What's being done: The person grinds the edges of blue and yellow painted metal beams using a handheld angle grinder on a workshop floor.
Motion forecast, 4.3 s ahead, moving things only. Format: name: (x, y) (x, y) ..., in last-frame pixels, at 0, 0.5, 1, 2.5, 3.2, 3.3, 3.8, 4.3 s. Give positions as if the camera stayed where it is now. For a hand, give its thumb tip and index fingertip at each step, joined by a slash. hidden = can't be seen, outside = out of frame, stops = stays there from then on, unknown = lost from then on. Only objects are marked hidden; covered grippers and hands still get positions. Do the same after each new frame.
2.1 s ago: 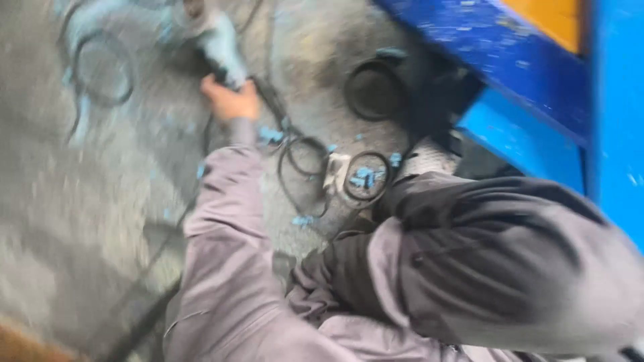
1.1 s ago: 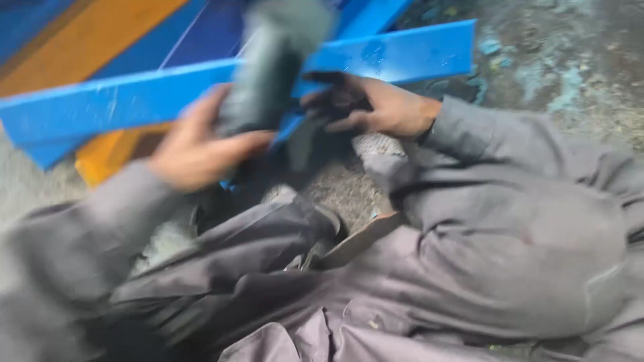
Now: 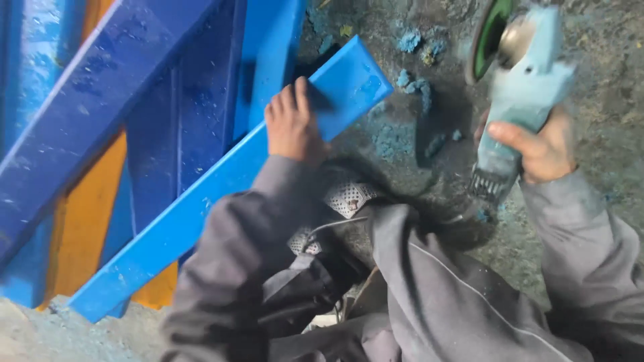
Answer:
pale blue angle grinder: (518, 104) (437, 120) (407, 111) (466, 73) (265, 100) (248, 125) (227, 141) (218, 112)
light blue beam: (233, 176) (251, 167) (247, 181) (233, 140) (248, 120) (257, 125) (263, 124) (259, 120)
left hand: (310, 127)/(293, 79) (253, 193)/(260, 123) (248, 207)/(262, 138) (219, 180)/(196, 164) (233, 160)/(212, 156) stops
right hand: (501, 123)/(504, 92) (431, 158)/(418, 114) (404, 143)/(400, 107) (458, 124)/(452, 106) (286, 142)/(276, 65) (266, 160)/(246, 95) (253, 165)/(224, 116) (242, 138)/(215, 82)

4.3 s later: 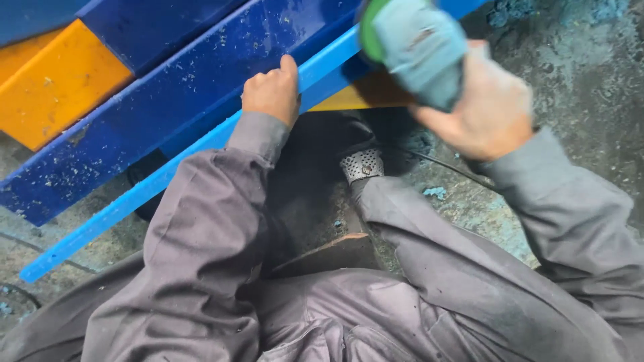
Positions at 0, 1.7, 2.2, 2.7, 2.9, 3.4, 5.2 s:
pale blue angle grinder: (431, 65) outside (631, 49) (606, 37) (590, 24) (571, 31) (567, 26)
light blue beam: (304, 78) (299, 77) (370, 49) (316, 75) (312, 80) (310, 93) (302, 98)
left hand: (292, 92)/(285, 74) (298, 98)/(282, 79) (353, 66)/(348, 39) (275, 122)/(261, 104) (277, 109)/(271, 99) (288, 112)/(278, 98) (287, 133)/(269, 120)
right hand: (421, 100)/(474, 50) (516, 42)/(558, 10) (601, 25)/(612, 28) (574, 47)/(606, 23) (560, 39)/(595, 11) (531, 37)/(569, 11) outside

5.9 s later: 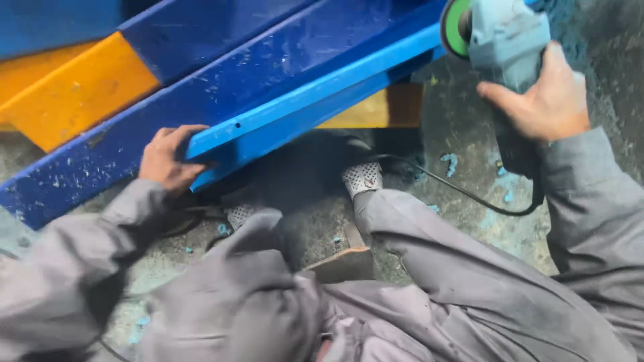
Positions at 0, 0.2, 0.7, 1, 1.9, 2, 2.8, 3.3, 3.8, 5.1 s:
pale blue angle grinder: (513, 65) (508, 66) (265, 136) (266, 136) (347, 125) (376, 126) (197, 159) (542, 67) (464, 108) (437, 91)
light blue beam: (347, 80) (321, 72) (331, 89) (333, 89) (321, 97) (310, 100) (324, 85) (339, 96) (381, 78) (356, 85)
left hand: (214, 162)/(205, 126) (212, 135)/(188, 114) (206, 149)/(183, 129) (200, 153)/(177, 133) (203, 158)/(179, 136) (202, 158)/(179, 137) (197, 152)/(177, 133) (198, 158)/(184, 136) (129, 193)/(106, 178) (258, 134)/(260, 104)
right hand: (484, 86)/(535, 55) (477, 92)/(527, 70) (266, 171)/(283, 119) (276, 176)/(281, 117) (345, 168)/(358, 118) (364, 158)/(385, 115) (221, 190)/(222, 133) (518, 99)/(546, 83) (444, 149)/(496, 110) (428, 129)/(477, 84)

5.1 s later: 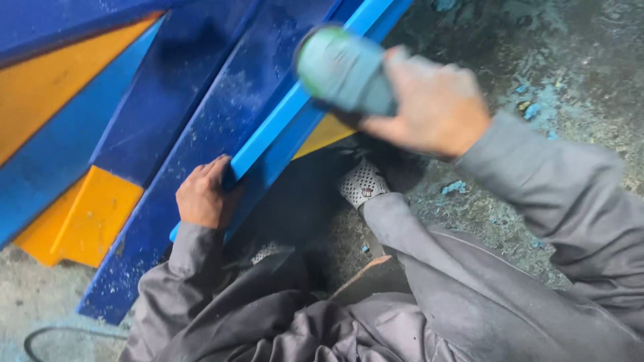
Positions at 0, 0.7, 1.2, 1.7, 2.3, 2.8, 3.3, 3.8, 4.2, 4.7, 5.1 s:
pale blue angle grinder: (360, 80) (569, 81) (558, 104) (546, 108) (541, 111) (536, 123) (501, 133) (448, 148) (434, 139) (434, 141) (444, 134)
light blue beam: (285, 113) (288, 111) (176, 76) (226, 139) (245, 162) (262, 168) (233, 159) (246, 221) (241, 206) (239, 217) (238, 209)
left hand: (241, 183)/(231, 159) (214, 226)/(192, 203) (202, 186)/(150, 172) unknown
right hand: (370, 120)/(399, 53) (534, 105)/(573, 74) (533, 125)/(554, 101) (530, 120)/(555, 83) (526, 120)/(555, 84) (519, 130)/(533, 100) (494, 153)/(496, 115) (454, 186)/(438, 130) (434, 164)/(425, 136) (439, 165)/(413, 133) (446, 157)/(423, 122)

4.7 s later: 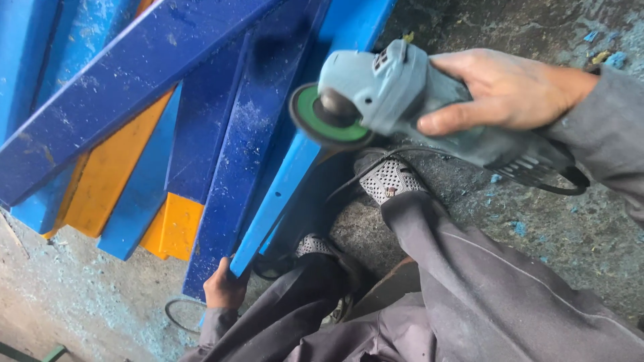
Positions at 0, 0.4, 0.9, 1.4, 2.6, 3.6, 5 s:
pale blue angle grinder: (428, 103) (444, 88) (519, 66) (546, 13) (321, 42) hidden outside
light blue beam: (269, 208) (267, 201) (292, 151) (276, 135) (274, 166) (272, 145) (309, 89)
left hand: (250, 266)/(236, 261) (249, 265)/(232, 268) (268, 223)/(250, 220) (270, 180)/(253, 165) (274, 190)/(260, 185) (265, 194)/(249, 186) (262, 188)/(245, 186)
right hand: (429, 132)/(409, 96) (442, 119)/(423, 78) (500, 107)/(499, 54) (509, 66)/(541, 0) (347, 85)/(351, 10) unknown

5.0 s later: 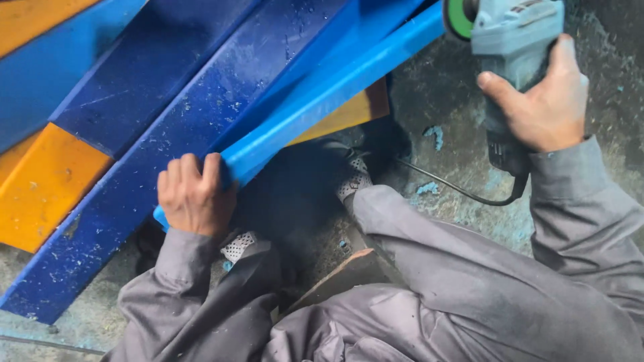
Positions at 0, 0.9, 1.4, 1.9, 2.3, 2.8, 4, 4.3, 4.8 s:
pale blue angle grinder: (515, 55) (406, 105) (455, 55) (515, 7) (500, 63) (429, 98) (265, 189) (298, 175) (378, 143)
light blue beam: (337, 88) (335, 110) (352, 92) (335, 92) (340, 108) (299, 126) (285, 150) stops
left hand: (231, 176)/(217, 167) (223, 206)/(209, 183) (223, 212)/(207, 196) (221, 221)/(201, 213) (212, 220)/(199, 192) (222, 210)/(198, 194) (233, 201)/(209, 189) (235, 203)/(212, 190) (236, 209)/(213, 193)
right hand: (485, 83)/(535, 58) (405, 147)/(434, 91) (442, 102)/(488, 53) (493, 48)/(532, 5) (482, 96)/(514, 53) (429, 139)/(460, 110) (290, 227)/(261, 169) (310, 211)/(299, 154) (381, 187)/(389, 139)

